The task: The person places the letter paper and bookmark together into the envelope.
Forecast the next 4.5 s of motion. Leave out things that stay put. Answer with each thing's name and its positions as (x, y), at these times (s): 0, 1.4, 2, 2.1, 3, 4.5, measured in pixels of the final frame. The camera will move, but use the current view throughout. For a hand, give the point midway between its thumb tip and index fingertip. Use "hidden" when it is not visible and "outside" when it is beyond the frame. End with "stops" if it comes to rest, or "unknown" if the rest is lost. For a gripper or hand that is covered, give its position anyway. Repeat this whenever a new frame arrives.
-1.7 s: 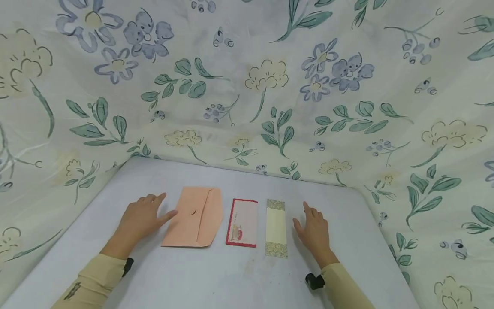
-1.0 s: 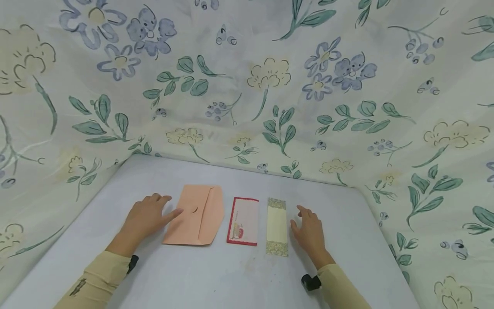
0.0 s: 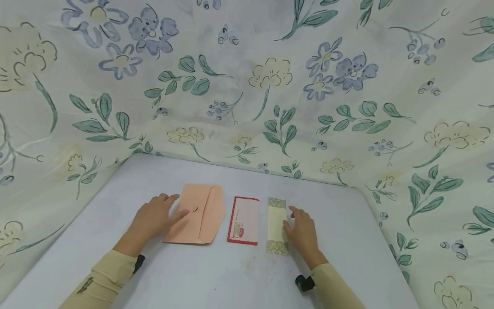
left hand: (172, 203) (179, 205) (182, 206) (182, 206) (183, 206) (188, 209)
right hand: (274, 213) (264, 212) (258, 212) (257, 212) (249, 212) (233, 212)

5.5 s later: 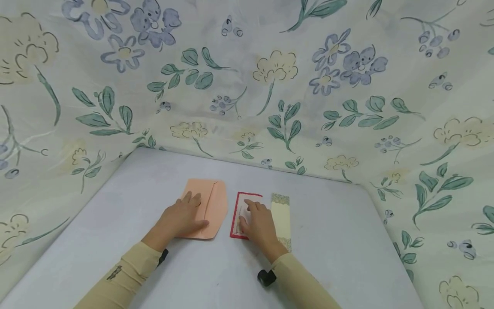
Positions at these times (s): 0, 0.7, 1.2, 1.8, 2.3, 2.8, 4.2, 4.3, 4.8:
right hand: (230, 208) (227, 208) (224, 208) (219, 209) (217, 208) (215, 209) stops

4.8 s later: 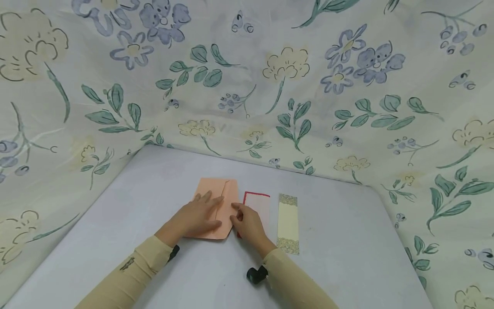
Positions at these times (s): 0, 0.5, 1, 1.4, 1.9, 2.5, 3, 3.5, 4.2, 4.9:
right hand: (220, 209) (220, 209) (221, 207) (222, 205) (222, 205) (222, 206) (222, 205) (223, 205) (226, 204) (231, 204)

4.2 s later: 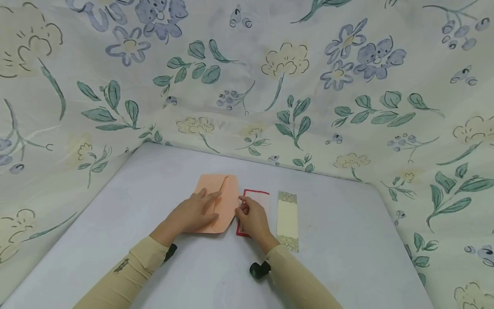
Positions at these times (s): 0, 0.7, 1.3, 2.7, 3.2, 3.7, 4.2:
right hand: (225, 202) (230, 202) (235, 201) (245, 201) (251, 200) stops

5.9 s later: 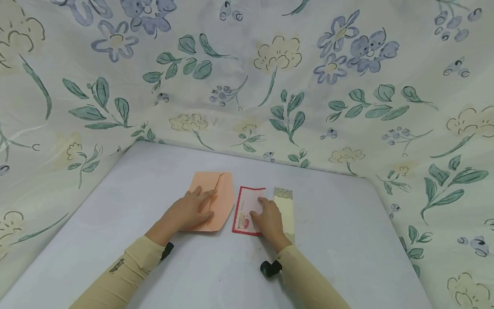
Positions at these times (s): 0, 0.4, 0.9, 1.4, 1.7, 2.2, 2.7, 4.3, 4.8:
red-bordered letter paper: (249, 211) (252, 210) (252, 209) (252, 208) (253, 206) (253, 205) (254, 204) stops
right hand: (242, 204) (245, 203) (246, 201) (247, 199) (247, 198) (248, 196) (248, 195) (248, 192) (246, 190)

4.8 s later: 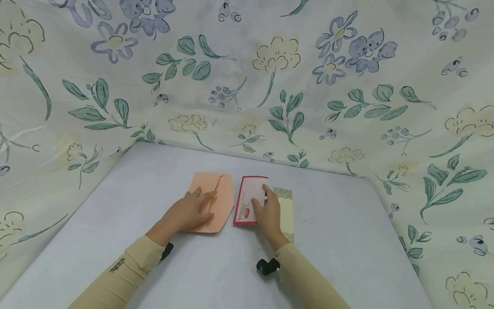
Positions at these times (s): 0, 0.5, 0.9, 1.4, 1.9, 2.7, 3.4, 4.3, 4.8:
red-bordered letter paper: (252, 201) (249, 200) (245, 199) (242, 199) (239, 199) (235, 202) (232, 203) (230, 205) (228, 205)
right hand: (246, 191) (243, 190) (240, 189) (237, 189) (234, 190) (230, 193) (227, 194) stops

